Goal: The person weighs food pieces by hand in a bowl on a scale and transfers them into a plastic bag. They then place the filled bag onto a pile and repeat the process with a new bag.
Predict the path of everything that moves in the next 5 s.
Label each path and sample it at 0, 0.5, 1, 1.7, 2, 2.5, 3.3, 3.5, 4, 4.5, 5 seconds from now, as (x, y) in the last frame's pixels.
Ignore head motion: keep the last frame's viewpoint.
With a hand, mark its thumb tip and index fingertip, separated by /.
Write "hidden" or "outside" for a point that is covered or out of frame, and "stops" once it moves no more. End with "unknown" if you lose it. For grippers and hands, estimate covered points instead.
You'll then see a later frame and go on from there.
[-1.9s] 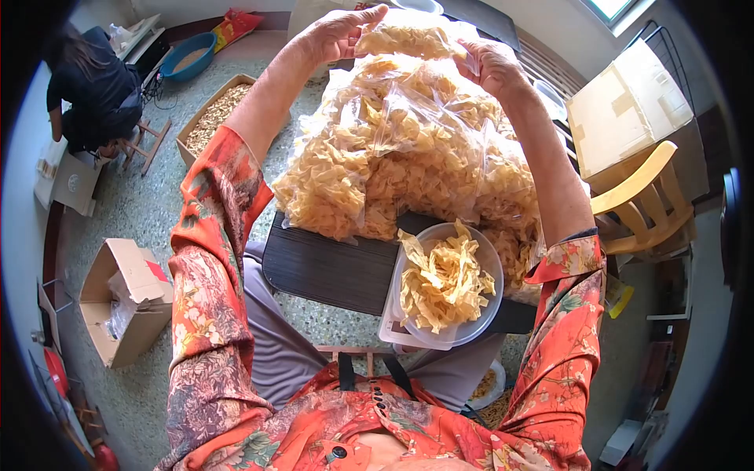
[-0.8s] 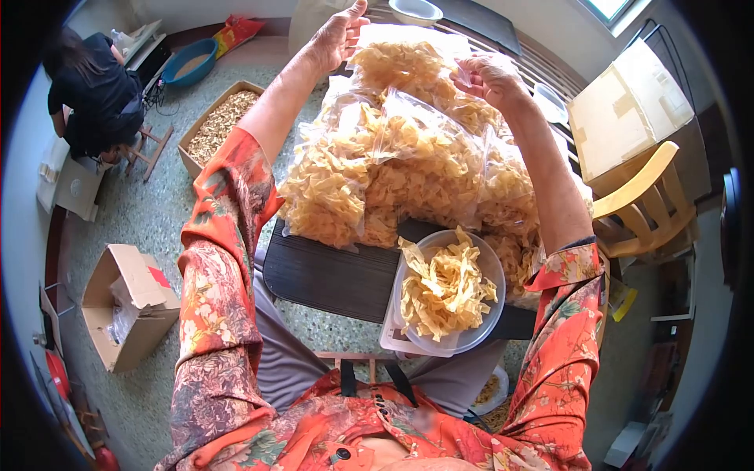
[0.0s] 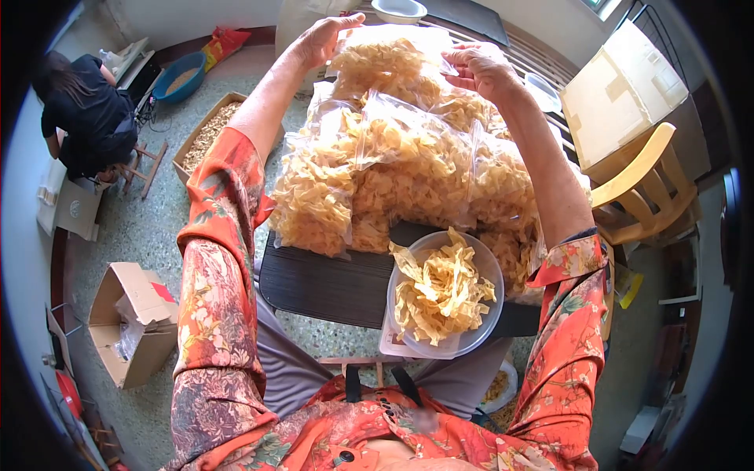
clear bag filled with dried yellow strips: (391, 52) (392, 51) (406, 29) (393, 24) (385, 37) (421, 13) (451, 25) (482, 20) (475, 25) (446, 37) (442, 26)
left hand: (367, 12)/(371, 25) (374, 21)/(375, 30) outside (404, 21)/outside (409, 8)/outside (419, 33)/outside outside outside (458, 20)/(460, 13) (432, 8)/(444, 16) outside/(424, 2)
right hand: (437, 52)/(444, 48) (436, 48)/(438, 49) (460, 25)/(452, 30) outside outside outside (497, 20)/(508, 1) (511, 20)/(507, 23) (505, 27)/(502, 28) (478, 30)/(475, 32) (486, 9)/(480, 4)

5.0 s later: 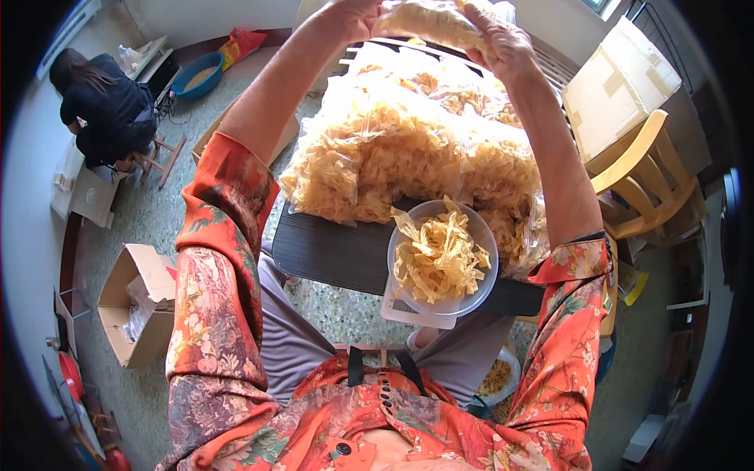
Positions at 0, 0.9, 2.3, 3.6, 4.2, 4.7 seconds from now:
clear bag filled with dried yellow strips: (434, 24) (402, 46) (401, 54) (413, 64) (420, 73) (419, 74)
left hand: outside/(419, 5) (380, 26)/(372, 30) (398, 16)/(397, 28) (433, 39)/(430, 35) (437, 57)/(430, 50) (438, 57)/(434, 46)
right hand: (465, 6)/(464, 4) (434, 40)/(439, 44) (439, 48)/(442, 48) (478, 49)/(477, 59) (477, 70)/(476, 75) (478, 68)/(476, 73)

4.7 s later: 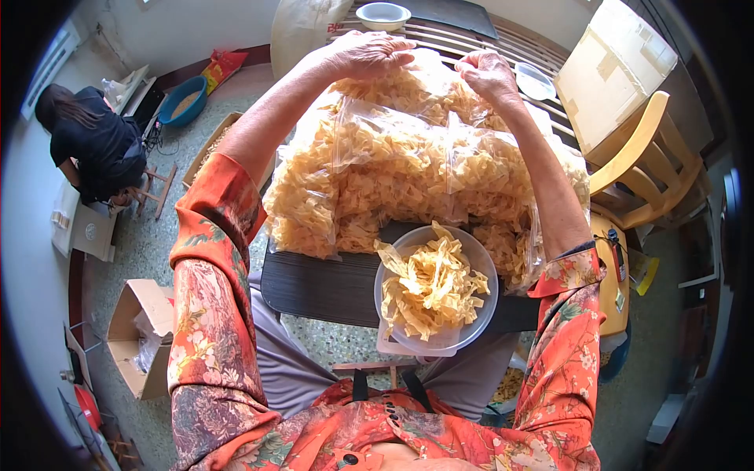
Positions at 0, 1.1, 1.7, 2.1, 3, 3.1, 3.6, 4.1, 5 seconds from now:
clear bag filled with dried yellow strips: (398, 80) (387, 75) (383, 73) (376, 90) hidden hidden hidden hidden hidden
left hand: (415, 61)/(410, 47) (402, 40)/(404, 33) (411, 38)/(402, 31) outside/(350, 3) (398, 394)/(401, 391) (405, 404)/(406, 395) (370, 378)/(360, 367) (374, 376)/(366, 367) (374, 375)/(366, 365)
right hand: (461, 67)/(460, 72) (518, 52)/(512, 53) (576, 102)/(563, 99) (585, 210)/(569, 201) (479, 383)/(475, 374) (457, 385)/(452, 377) (447, 370)/(443, 362) (470, 377)/(468, 372) (474, 316)/(479, 309)

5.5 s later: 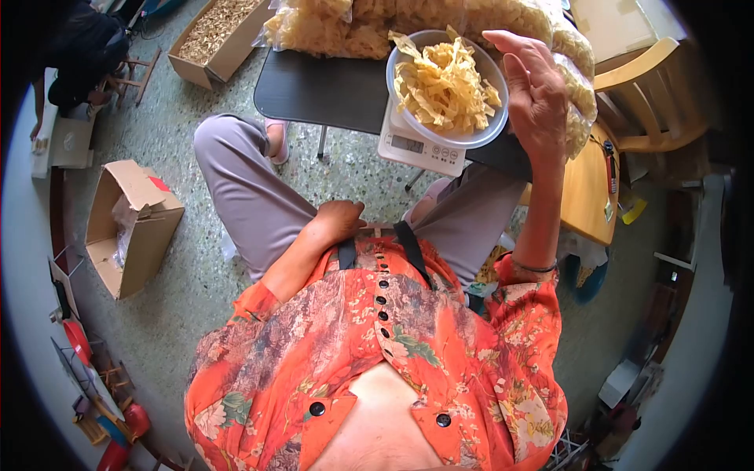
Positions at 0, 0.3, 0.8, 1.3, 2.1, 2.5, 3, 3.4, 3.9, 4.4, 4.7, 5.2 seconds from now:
dried yellow food strip: hidden hidden (463, 65) (496, 66) (535, 74) (466, 209) (415, 228) (401, 221) (397, 220) (395, 222) (394, 221) hidden
dried yellow food strip: hidden hidden hidden hidden hidden hidden hidden hidden hidden (482, 67) (511, 62) (406, 197)
left hand: (363, 226)/(355, 216) (363, 226)/(355, 215) (365, 230)/(356, 218) (362, 228)/(357, 215) (380, 207)/(379, 210) (389, 178)/(442, 183) (410, 196)/(433, 196) (406, 194)/(409, 197) (402, 198)/(403, 200) (402, 200)/(404, 204) (398, 198)/(402, 205) (378, 183)/(411, 175)
right hand: (509, 54)/(495, 35) (494, 31)/(475, 19) (468, 69)/(453, 59) (511, 59)/(504, 51) (573, 66)/(578, 57) (477, 202)/(478, 195) (423, 229)/(420, 213) (467, 177)/(481, 177) (490, 89)/(480, 65) (495, 78)/(498, 67) (529, 77)/(535, 67) (441, 206)/(444, 195)

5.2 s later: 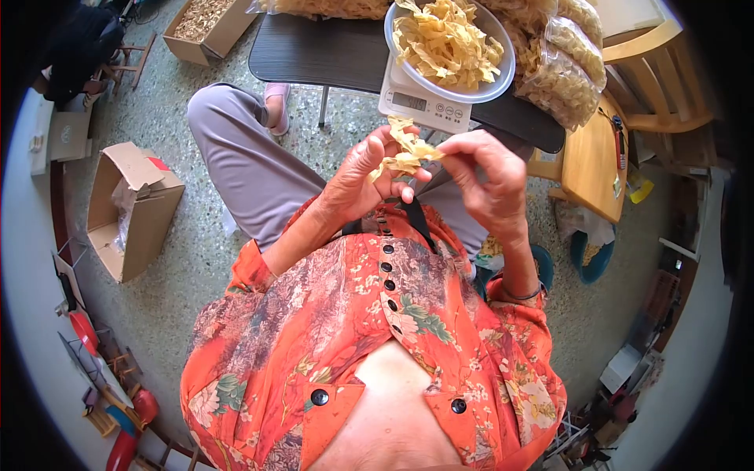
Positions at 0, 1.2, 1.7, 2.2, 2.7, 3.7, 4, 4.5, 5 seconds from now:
dried yellow food strip: hidden (393, 191) (397, 210) (395, 203) (395, 206) (397, 199) (397, 197) (424, 198) (483, 209)
dried yellow food strip: (406, 150) (386, 166) (392, 184) (406, 184) (402, 192) (399, 176) (399, 174) (434, 187) (493, 204)
left hand: (376, 135)/(412, 129) (396, 160)/(406, 173) (406, 186)/(417, 175) (392, 153)/(430, 167) (402, 165)/(422, 169) (395, 174)/(410, 171) (390, 169)/(403, 166) (429, 153)/(453, 172) (493, 177)/(505, 207)
right hand: (444, 159)/(447, 146) (480, 117)/(491, 116) (423, 172)/(428, 157) (412, 201)/(421, 180) (409, 204)/(419, 186) (413, 193)/(418, 181) (415, 186)/(420, 176) (424, 214)/(448, 177) (492, 216)/(502, 206)

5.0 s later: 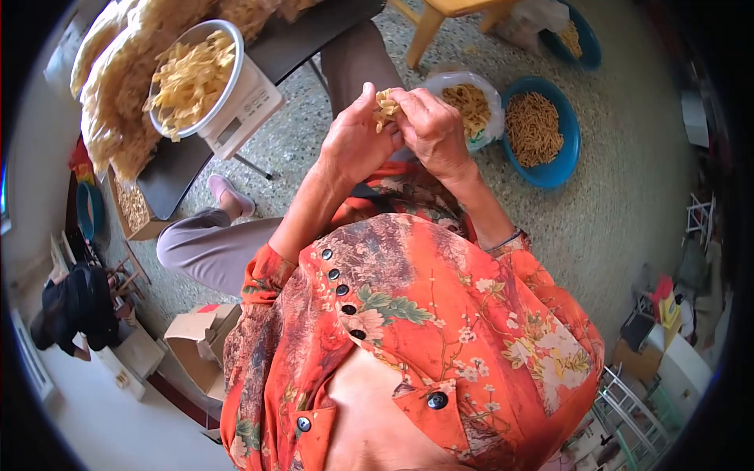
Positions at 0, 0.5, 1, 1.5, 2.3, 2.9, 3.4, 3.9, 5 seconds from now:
dried yellow food strip: (384, 115) (474, 102) hidden hidden hidden hidden hidden hidden hidden
dried yellow food strip: (386, 102) (478, 94) hidden hidden hidden hidden hidden hidden hidden
left hand: (360, 84)/(400, 92) (419, 71)/(445, 92) (294, 159)/(304, 154) (220, 272)/(238, 268) (287, 293)/(283, 292) (313, 289)/(319, 289) (291, 272)/(289, 268) (294, 270)/(283, 275) (283, 289)/(284, 290)
right hand: (401, 111)/(395, 94) (474, 97)/(476, 95) (443, 101)/(440, 102) (295, 185)/(299, 183) (317, 163)/(320, 162) (325, 148)/(327, 150) (324, 152)/(325, 153) (337, 152)/(338, 151) (327, 159)/(331, 160)

